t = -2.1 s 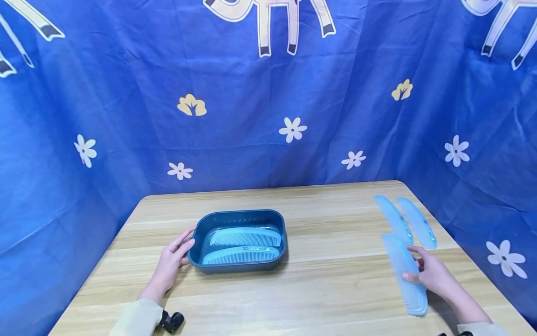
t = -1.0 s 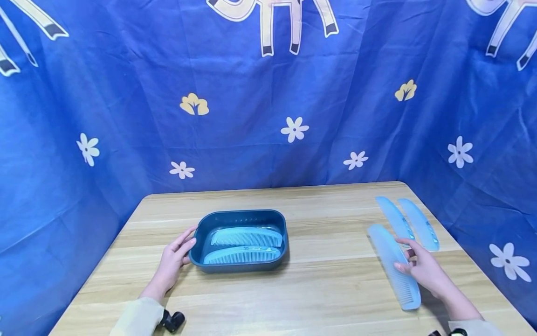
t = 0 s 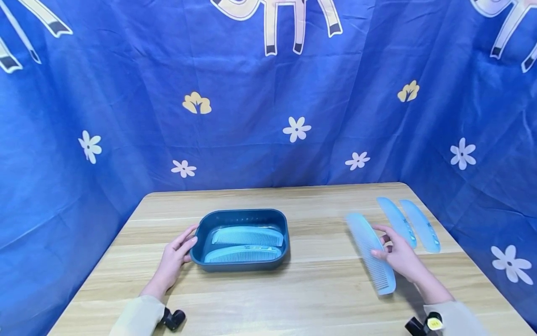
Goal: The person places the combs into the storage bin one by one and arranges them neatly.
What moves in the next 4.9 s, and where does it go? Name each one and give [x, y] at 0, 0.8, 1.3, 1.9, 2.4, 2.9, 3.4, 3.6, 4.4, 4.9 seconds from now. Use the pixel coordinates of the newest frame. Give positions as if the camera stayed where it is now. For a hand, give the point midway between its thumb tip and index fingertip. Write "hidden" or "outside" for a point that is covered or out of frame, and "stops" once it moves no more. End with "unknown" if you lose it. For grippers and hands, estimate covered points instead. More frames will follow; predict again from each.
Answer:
light blue comb: [372, 252] [339, 247] [324, 241] [308, 233] [293, 225] [277, 220] [262, 219] [258, 220] [245, 233] [242, 243]
right hand: [359, 239] [327, 235] [310, 230] [294, 222] [280, 216] [263, 211] [248, 210] [243, 210] [230, 227] [225, 239]

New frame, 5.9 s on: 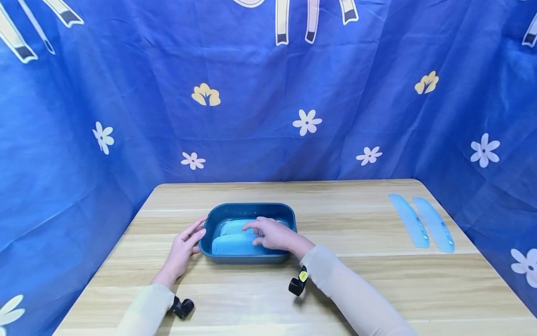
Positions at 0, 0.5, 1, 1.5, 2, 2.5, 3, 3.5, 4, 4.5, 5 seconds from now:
right hand: [232, 238] [237, 233] [242, 227] [249, 222] [261, 216] [274, 211] [288, 209] [303, 212] [319, 218] [334, 220] [354, 217]

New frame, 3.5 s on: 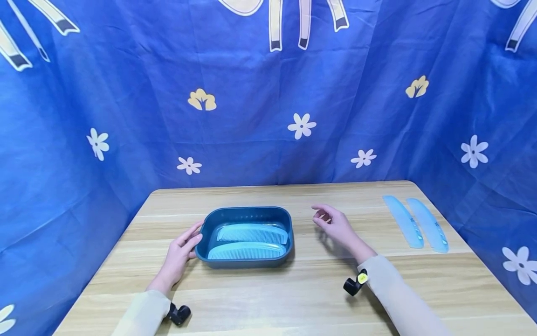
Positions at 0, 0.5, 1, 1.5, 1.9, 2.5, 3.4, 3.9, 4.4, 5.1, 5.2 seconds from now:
right hand: [299, 214] [315, 220] [330, 222] [350, 219] [365, 214] [388, 212] [392, 218] stops

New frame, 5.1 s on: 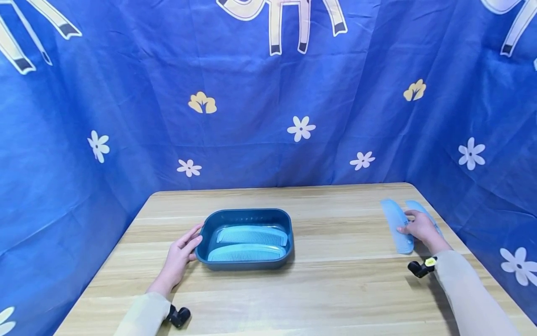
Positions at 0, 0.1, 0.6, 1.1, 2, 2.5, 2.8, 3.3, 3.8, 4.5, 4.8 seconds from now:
light blue comb: [398, 226] [397, 226] [393, 225] [388, 221] [372, 217] [364, 217] [358, 218] [346, 219] [330, 217] [307, 214] [297, 215]
right hand: [389, 222] [389, 221] [384, 218] [380, 212] [365, 209] [355, 209] [347, 209] [335, 210] [320, 209] [297, 206] [287, 207]

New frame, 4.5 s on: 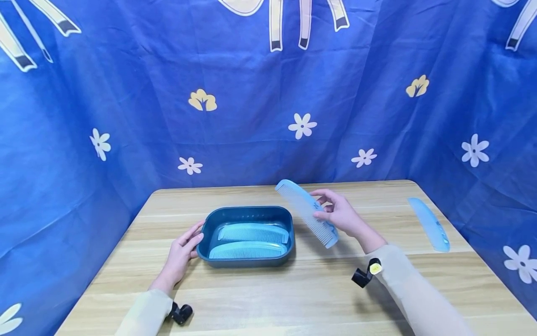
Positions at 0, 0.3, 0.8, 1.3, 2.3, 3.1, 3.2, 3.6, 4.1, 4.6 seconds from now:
light blue comb: [308, 213] [298, 213] [284, 213] [271, 211] [257, 211] [254, 213] [254, 216] [254, 225] [253, 232] [252, 233]
right hand: [298, 204] [288, 205] [273, 205] [260, 202] [245, 204] [243, 208] [243, 210] [241, 217] [241, 224] [243, 217]

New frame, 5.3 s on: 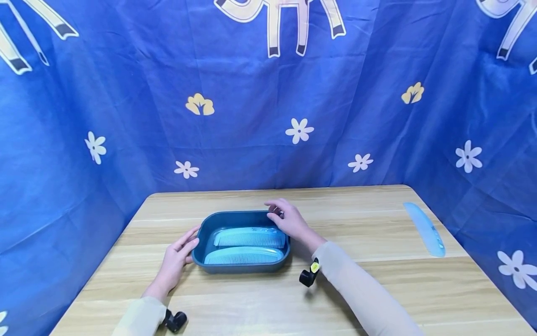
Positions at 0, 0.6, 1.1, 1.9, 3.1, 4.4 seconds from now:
right hand: [252, 209] [269, 206] [283, 207] [308, 215] [345, 220] [402, 221]

